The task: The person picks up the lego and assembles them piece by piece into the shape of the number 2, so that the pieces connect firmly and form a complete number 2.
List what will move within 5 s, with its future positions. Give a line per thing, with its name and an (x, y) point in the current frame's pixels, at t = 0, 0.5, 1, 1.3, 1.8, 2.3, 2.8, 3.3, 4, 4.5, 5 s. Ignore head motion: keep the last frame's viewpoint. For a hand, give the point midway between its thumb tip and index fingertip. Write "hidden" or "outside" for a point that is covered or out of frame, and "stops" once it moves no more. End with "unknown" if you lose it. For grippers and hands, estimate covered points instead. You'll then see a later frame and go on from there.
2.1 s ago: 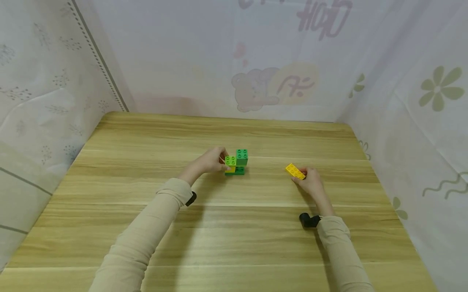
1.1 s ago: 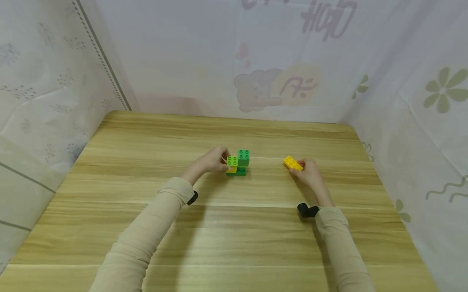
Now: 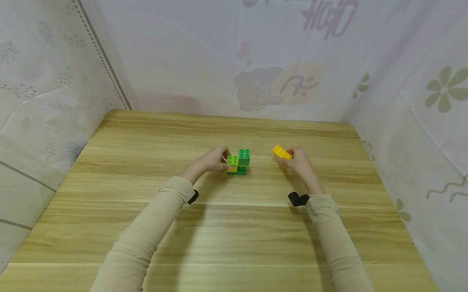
flat yellow lego plate: (282, 152) (277, 150) (276, 152) (273, 152) (268, 149) (263, 148) (260, 147) (255, 148) (245, 149) (240, 150) (239, 151)
right hand: (279, 156) (274, 153) (273, 155) (270, 155) (264, 152) (260, 151) (257, 151) (251, 151) (241, 153) (236, 152) (235, 153)

